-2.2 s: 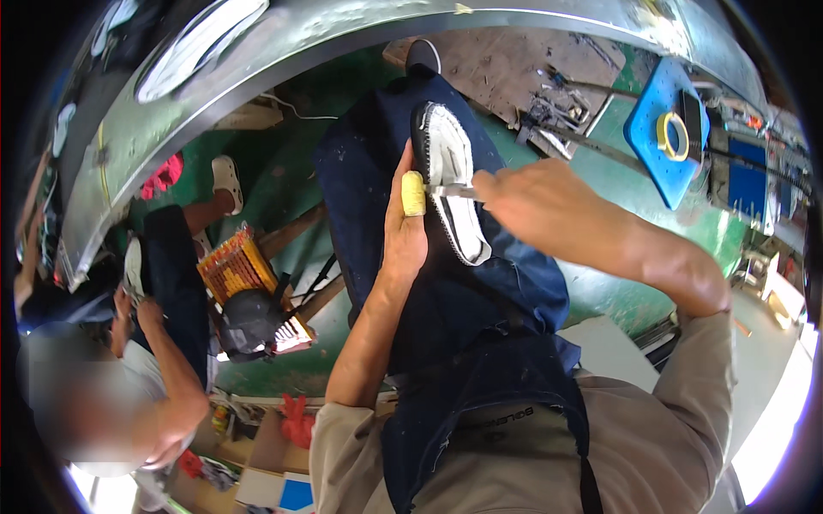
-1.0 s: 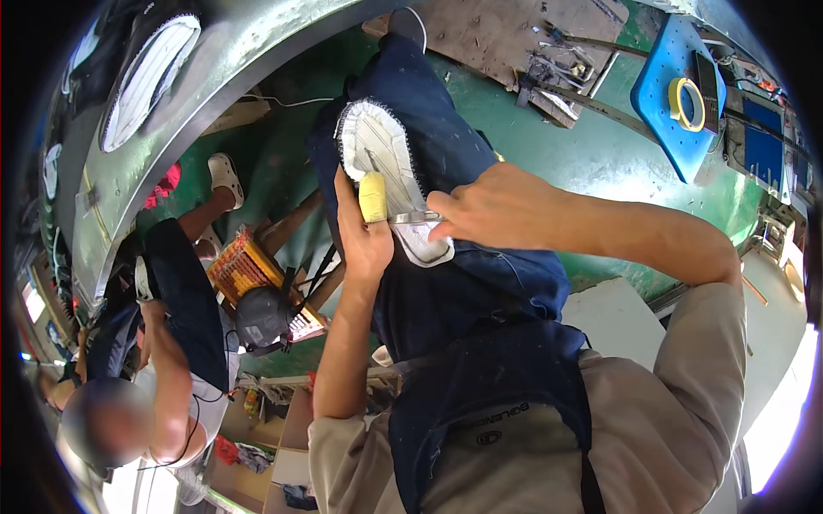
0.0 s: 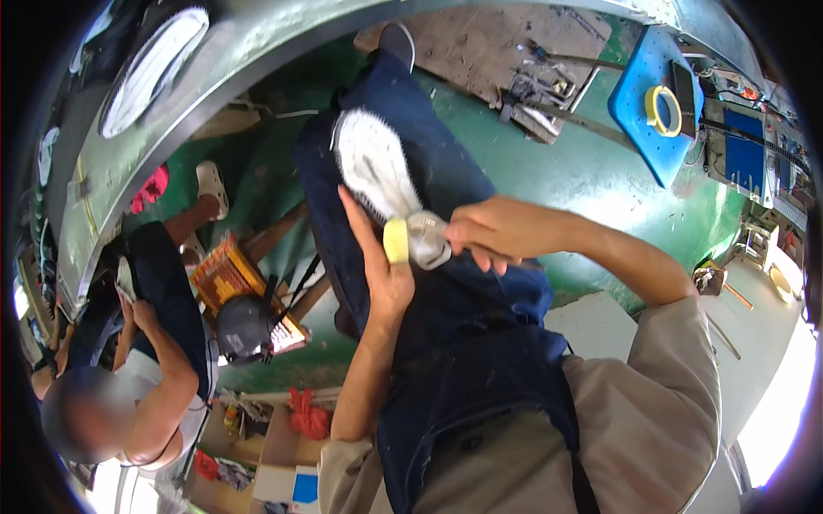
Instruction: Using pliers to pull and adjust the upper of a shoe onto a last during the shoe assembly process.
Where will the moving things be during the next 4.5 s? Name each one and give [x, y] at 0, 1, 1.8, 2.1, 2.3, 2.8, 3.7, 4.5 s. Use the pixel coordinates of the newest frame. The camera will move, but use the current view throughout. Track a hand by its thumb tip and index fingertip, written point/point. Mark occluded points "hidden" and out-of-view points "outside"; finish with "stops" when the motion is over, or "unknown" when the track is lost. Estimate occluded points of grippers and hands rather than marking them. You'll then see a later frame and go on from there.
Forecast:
metal lasting pliers: [447, 236] [421, 177] [412, 139] [389, 126] [397, 136] [475, 120] outside outside
black boot on green last: [386, 182] [394, 183] [400, 182] [400, 179] [394, 184] [384, 188] [367, 174] hidden
left hand: [399, 228]/[343, 188] [352, 176]/[352, 143] [409, 171]/[363, 134] [424, 186]/[365, 144] [408, 178]/[362, 154] [331, 183]/[390, 160] [315, 166]/[374, 148] [332, 189]/[335, 176]
right hand: [448, 231]/[468, 249] [424, 187]/[437, 196] [421, 163]/[432, 144] [409, 158]/[429, 137] [410, 149]/[432, 135] [472, 130]/[471, 141] [443, 228]/[428, 171] unknown

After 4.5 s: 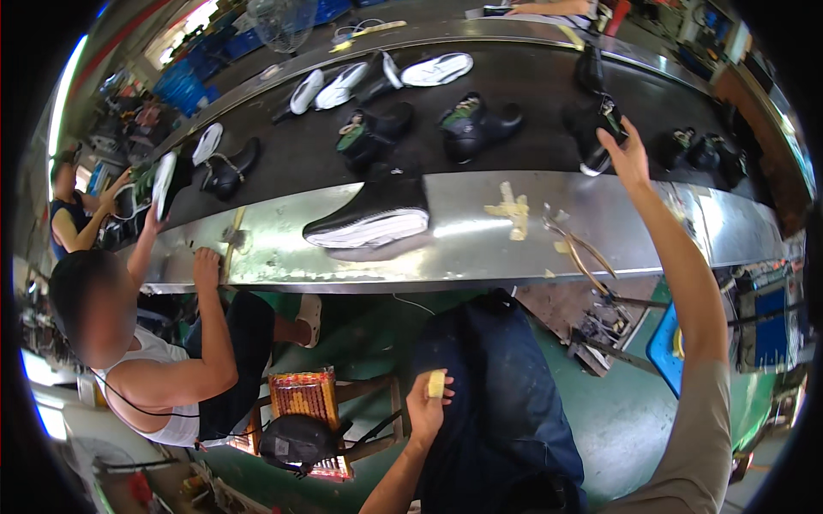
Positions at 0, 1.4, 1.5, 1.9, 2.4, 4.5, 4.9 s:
metal lasting pliers: [574, 242] [520, 340] [516, 345] [519, 378] [512, 408] [487, 427] [506, 425]
black boot on green last: [373, 216] [477, 395] [485, 398] [480, 406] [485, 406] [488, 406] [504, 400]
left hand: [436, 381]/[440, 372] [490, 415]/[460, 381] [484, 413]/[458, 376] [465, 378]/[463, 348] [471, 382]/[467, 352] [459, 400]/[468, 372] [470, 417]/[472, 397]
right hand: [599, 134]/[608, 125] [503, 368]/[513, 338] [496, 369]/[507, 346] [511, 382]/[509, 381] [514, 395]/[488, 404] [511, 432]/[517, 424] [523, 436]/[535, 429]

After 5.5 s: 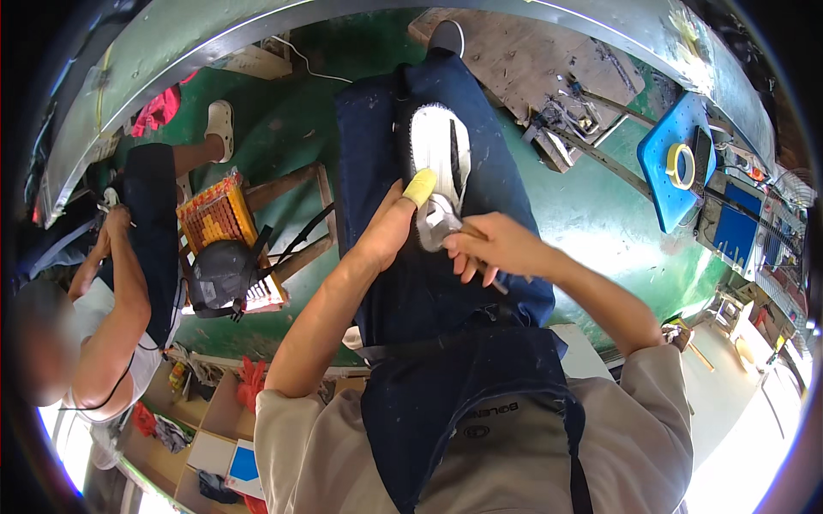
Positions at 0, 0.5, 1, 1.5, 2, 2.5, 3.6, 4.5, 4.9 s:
metal lasting pliers: [460, 231] [486, 243] [447, 194] [457, 152] [409, 170] [405, 142] [481, 116] [495, 165] [482, 158]
black boot on green last: [437, 173] [449, 174] [447, 169] [438, 173] [407, 168] [411, 174] [419, 235] [448, 155] [465, 147]
left hand: [419, 180]/[427, 179] [430, 214]/[409, 174] [428, 229]/[399, 166] [392, 175]/[392, 130] [377, 153]/[376, 121] [393, 155]/[380, 113] [389, 286]/[403, 226] [408, 85]/[446, 91] [428, 88]/[448, 91]
right hand: [450, 235]/[462, 249] [479, 240]/[497, 256] [461, 214]/[478, 199] [471, 177]/[490, 165] [407, 184]/[432, 184] [423, 162]/[443, 156] [476, 128]/[484, 144] [496, 182]/[506, 187] [484, 184]/[485, 188]

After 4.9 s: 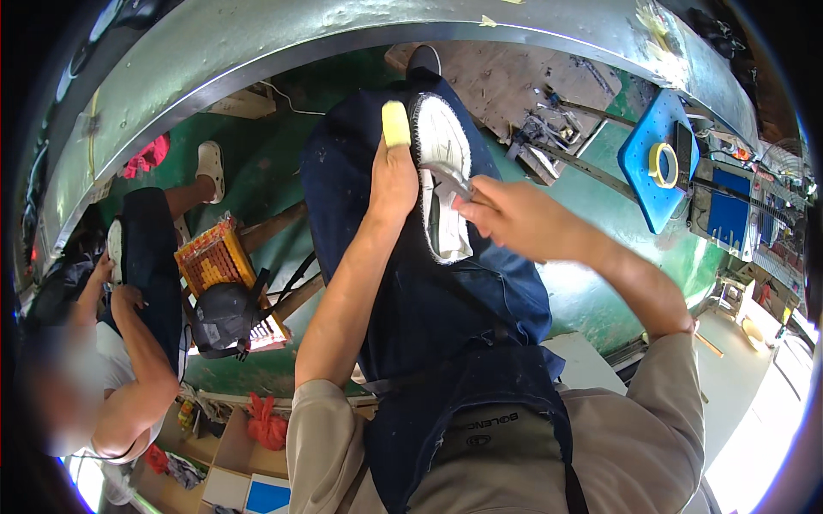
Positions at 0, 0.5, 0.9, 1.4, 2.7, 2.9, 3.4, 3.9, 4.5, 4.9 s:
metal lasting pliers: [457, 189] [463, 189] [443, 183] [431, 188] [456, 224] [433, 224] [439, 229] [434, 251] [432, 230] [430, 225]
black boot on green last: [441, 177] [428, 184] [430, 180] [409, 177] [400, 190] [398, 188] [397, 190] [396, 185] [419, 178] [419, 178]
left hand: [397, 125]/[419, 123] [388, 166]/[389, 131] [399, 178]/[392, 138] [393, 180]/[380, 159] [391, 199]/[368, 163] [397, 196]/[371, 162] [399, 214]/[362, 168] [402, 228]/[354, 180] [448, 247]/[373, 165] [449, 237]/[371, 161]
right hand: [461, 215]/[464, 217] [449, 199]/[469, 200] [465, 200]/[480, 187] [427, 208]/[449, 202] [445, 224]/[466, 246] [449, 248]/[465, 234] [451, 245]/[464, 249] [455, 267]/[473, 260] [455, 244]/[463, 228] [454, 237]/[457, 218]

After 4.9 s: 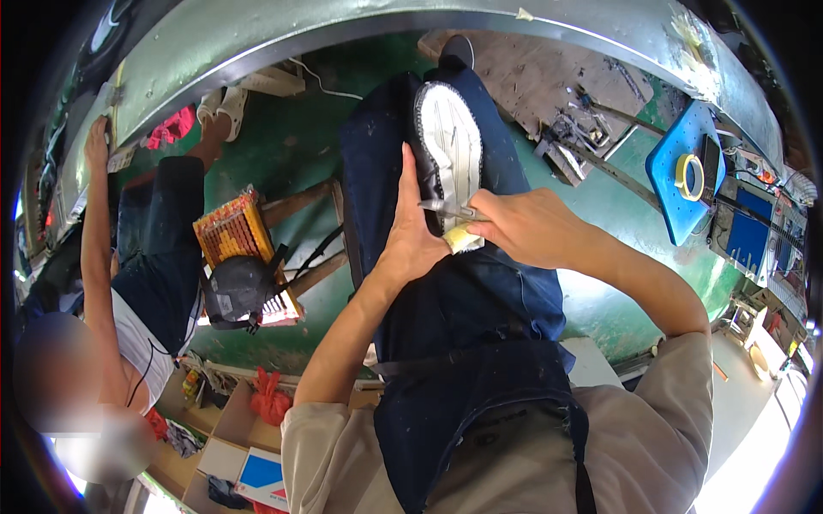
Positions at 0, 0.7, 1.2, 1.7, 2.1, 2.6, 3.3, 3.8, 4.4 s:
metal lasting pliers: [457, 211] [458, 178] [503, 148] [537, 156] [525, 146] outside stops
black boot on green last: [449, 163] [434, 170] [444, 170] [417, 186] [429, 183] [430, 157] [467, 207] [449, 158] outside
left hand: [473, 226]/[401, 142] [417, 149]/[417, 126] [436, 146]/[414, 119] [352, 143]/[417, 131] [383, 162]/[435, 166] [390, 148]/[429, 141] [405, 187]/[451, 172] [392, 156]/[393, 134] [367, 163]/[351, 137]
right hand: [479, 226]/[484, 207] [464, 194]/[470, 203] [494, 175]/[501, 181] [536, 165]/[521, 173] [525, 152]/[510, 159] outside [475, 192]/[466, 151] [476, 249]/[483, 172] unknown

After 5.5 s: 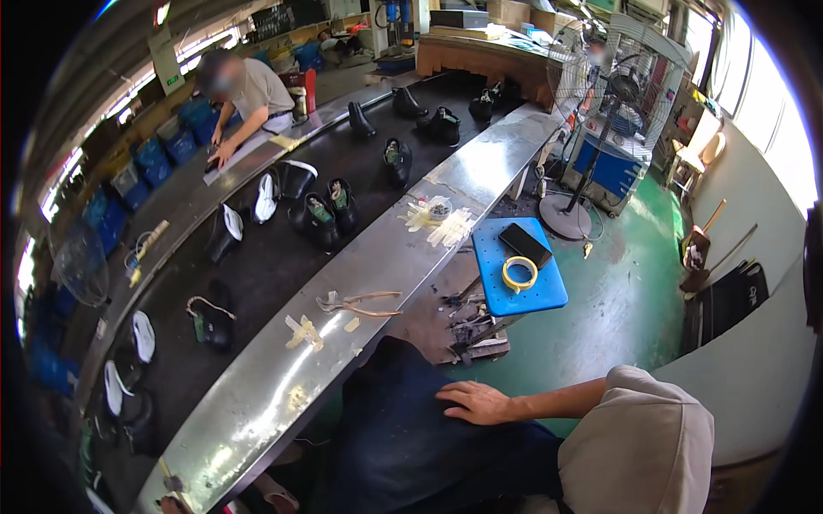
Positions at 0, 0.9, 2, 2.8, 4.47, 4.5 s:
black boot with white lining: [225, 231] [225, 231] [225, 231] [240, 279] [239, 404] [239, 404]
black boot with white lining: [264, 197] [264, 197] [264, 197] [264, 197] [389, 422] [393, 429]
left hand: outside [345, 460]/[331, 442] [259, 444]/[239, 425] [258, 443]/[243, 441] [335, 442]/[361, 410] [337, 445]/[361, 412]
right hand: [448, 413]/[443, 397] [434, 428]/[428, 425] [236, 240]/[241, 233] [268, 273]/[280, 278] [317, 407]/[320, 394] [315, 396]/[314, 383]

